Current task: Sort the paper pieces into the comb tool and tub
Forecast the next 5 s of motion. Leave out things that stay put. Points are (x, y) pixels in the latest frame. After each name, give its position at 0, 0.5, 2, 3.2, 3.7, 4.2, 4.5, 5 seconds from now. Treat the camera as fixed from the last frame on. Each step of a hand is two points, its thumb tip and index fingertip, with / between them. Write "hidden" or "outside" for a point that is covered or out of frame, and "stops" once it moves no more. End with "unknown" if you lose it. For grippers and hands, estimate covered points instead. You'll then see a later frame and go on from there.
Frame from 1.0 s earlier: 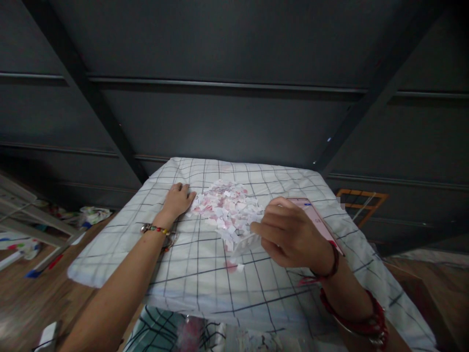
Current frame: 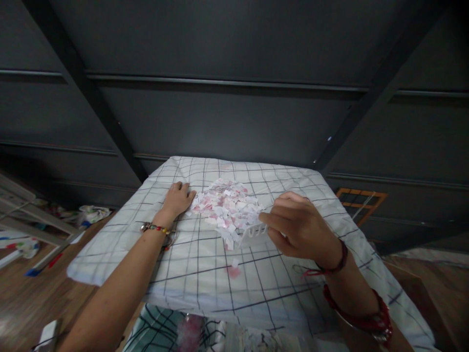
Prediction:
clear plastic comb tool: (254, 233) (256, 234) (277, 281) (267, 283) (257, 257) (255, 253) (256, 266) (254, 265)
left hand: (193, 192)/(191, 186) (194, 191)/(190, 186) (194, 188)/(189, 181) (183, 197)/(184, 193) (184, 193)/(184, 191) stops
right hand: (270, 223)/(265, 231) (273, 222)/(269, 230) (305, 269)/(293, 270) (303, 283)/(286, 279) (283, 261)/(270, 255) (279, 261)/(267, 257) (279, 269)/(266, 264) (276, 273)/(264, 265)

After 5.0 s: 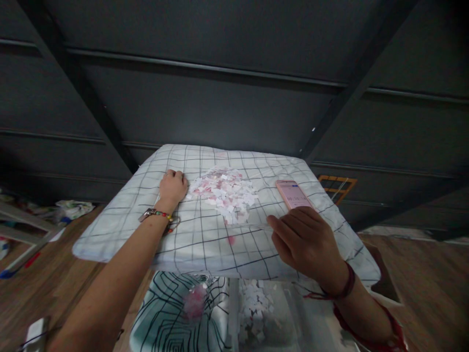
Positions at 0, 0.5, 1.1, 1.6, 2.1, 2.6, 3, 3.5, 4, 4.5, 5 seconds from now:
clear plastic comb tool: (256, 225) (254, 224) (252, 224) (248, 227) (234, 244) (237, 244) (245, 237) (239, 241) (190, 266) (250, 219) (250, 222)
pink paper piece: (232, 241) (232, 241) (232, 241) (232, 241) (232, 241) (232, 241) (232, 241) (224, 252) hidden hidden hidden
left hand: (184, 179)/(182, 176) (184, 179)/(182, 176) (185, 179)/(182, 176) (184, 179)/(182, 176) (184, 179)/(182, 176) (182, 180)/(177, 177) (185, 182)/(176, 175) (176, 185)/(178, 183) stops
right hand: (274, 228)/(264, 224) (273, 225)/(264, 224) (273, 224)/(263, 222) (267, 228)/(256, 227) (257, 239)/(248, 239) (260, 244)/(250, 239) (268, 236)/(258, 230) (262, 243)/(250, 235) (219, 269)/(203, 264) (273, 220)/(263, 215) (269, 222)/(260, 220)

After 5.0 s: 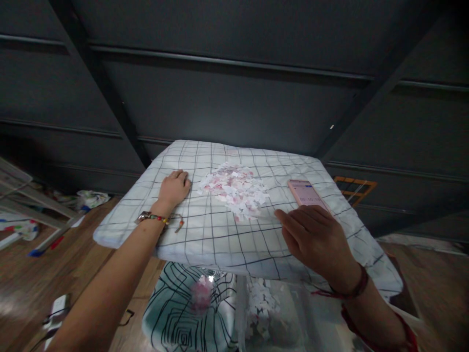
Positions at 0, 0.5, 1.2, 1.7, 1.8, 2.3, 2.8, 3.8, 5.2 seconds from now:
clear plastic comb tool: (262, 219) (261, 227) (263, 216) (256, 225) (256, 226) (255, 224) (251, 227) (249, 236) (275, 204)
pink paper piece: (237, 218) (237, 218) (237, 218) (238, 220) (238, 225) (235, 232) (230, 240) hidden hidden
right hand: (283, 221)/(273, 218) (283, 228)/(273, 226) (285, 219)/(274, 214) (278, 225)/(268, 223) (279, 227)/(267, 223) (277, 227)/(266, 223) (272, 229)/(263, 226) (270, 235)/(259, 229) (310, 207)/(289, 205)

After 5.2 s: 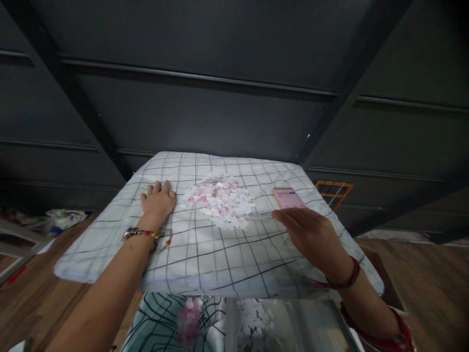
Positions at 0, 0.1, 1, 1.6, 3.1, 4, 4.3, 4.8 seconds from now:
clear plastic comb tool: (259, 217) (262, 218) (260, 230) (262, 233) (266, 227) (233, 224) (230, 223) (233, 215)
small bunch of white paper pieces: hidden hidden hidden hidden (240, 225) (233, 231) stops
left hand: (170, 191)/(167, 183) (170, 191)/(168, 183) (171, 190)/(169, 185) (171, 190)/(169, 184) (194, 242)/(210, 225) (178, 211)/(182, 211) (178, 214)/(185, 214) (183, 221)/(190, 223)
right hand: (291, 218)/(272, 217) (293, 222)/(275, 222) (304, 231)/(276, 229) (301, 233)/(277, 229) (308, 232)/(281, 224) (257, 217)/(242, 216) (263, 220)/(244, 218) (267, 216)/(249, 215)

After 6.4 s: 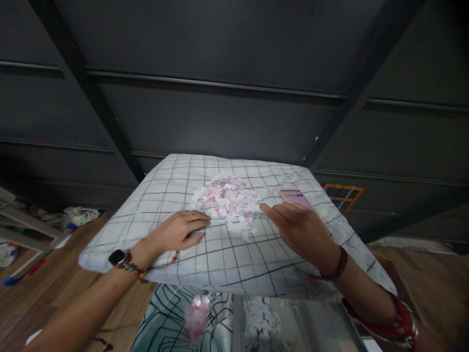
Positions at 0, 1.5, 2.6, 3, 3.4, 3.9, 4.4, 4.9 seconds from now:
clear plastic comb tool: (247, 211) (245, 222) (236, 221) (239, 223) (240, 215) (243, 225) (257, 218) (267, 221)
small bunch of white paper pieces: (240, 226) (239, 230) (241, 236) stops
left hand: (202, 234)/(211, 227) (203, 232)/(210, 227) (201, 231)/(208, 225) (201, 223)/(206, 217) stops
right hand: (279, 215)/(261, 211) (281, 221)/(259, 219) (270, 217)/(253, 219) (273, 221)/(253, 221) (274, 217)/(257, 218) (275, 223)/(256, 223) (293, 219)/(270, 220) (306, 224)/(286, 220)

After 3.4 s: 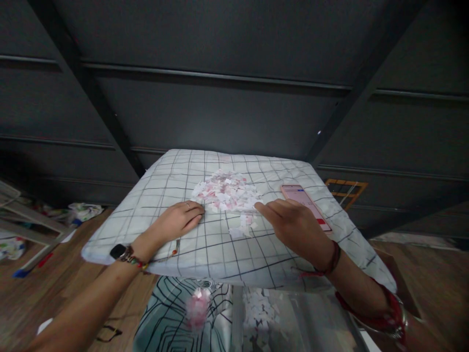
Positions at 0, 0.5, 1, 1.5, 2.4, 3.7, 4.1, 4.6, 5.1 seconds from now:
clear plastic comb tool: (240, 210) (243, 219) (257, 213) (268, 215) (261, 229) (266, 222) (269, 223) (270, 216) (263, 230)
left hand: (202, 217)/(206, 215) (201, 216)/(206, 214) (202, 216)/(205, 214) (201, 216)/(205, 214) (200, 216)/(205, 214) (199, 216)/(205, 214) (200, 216)/(206, 215) (200, 216)/(205, 214) (202, 235)/(206, 219)
right hand: (274, 211)/(257, 212) (275, 217)/(256, 218) (294, 214)/(270, 215) (307, 218)/(286, 215) (302, 230)/(276, 226) (307, 226)/(284, 222) (311, 226)/(288, 222) (309, 224)/(288, 218) (305, 232)/(280, 229)

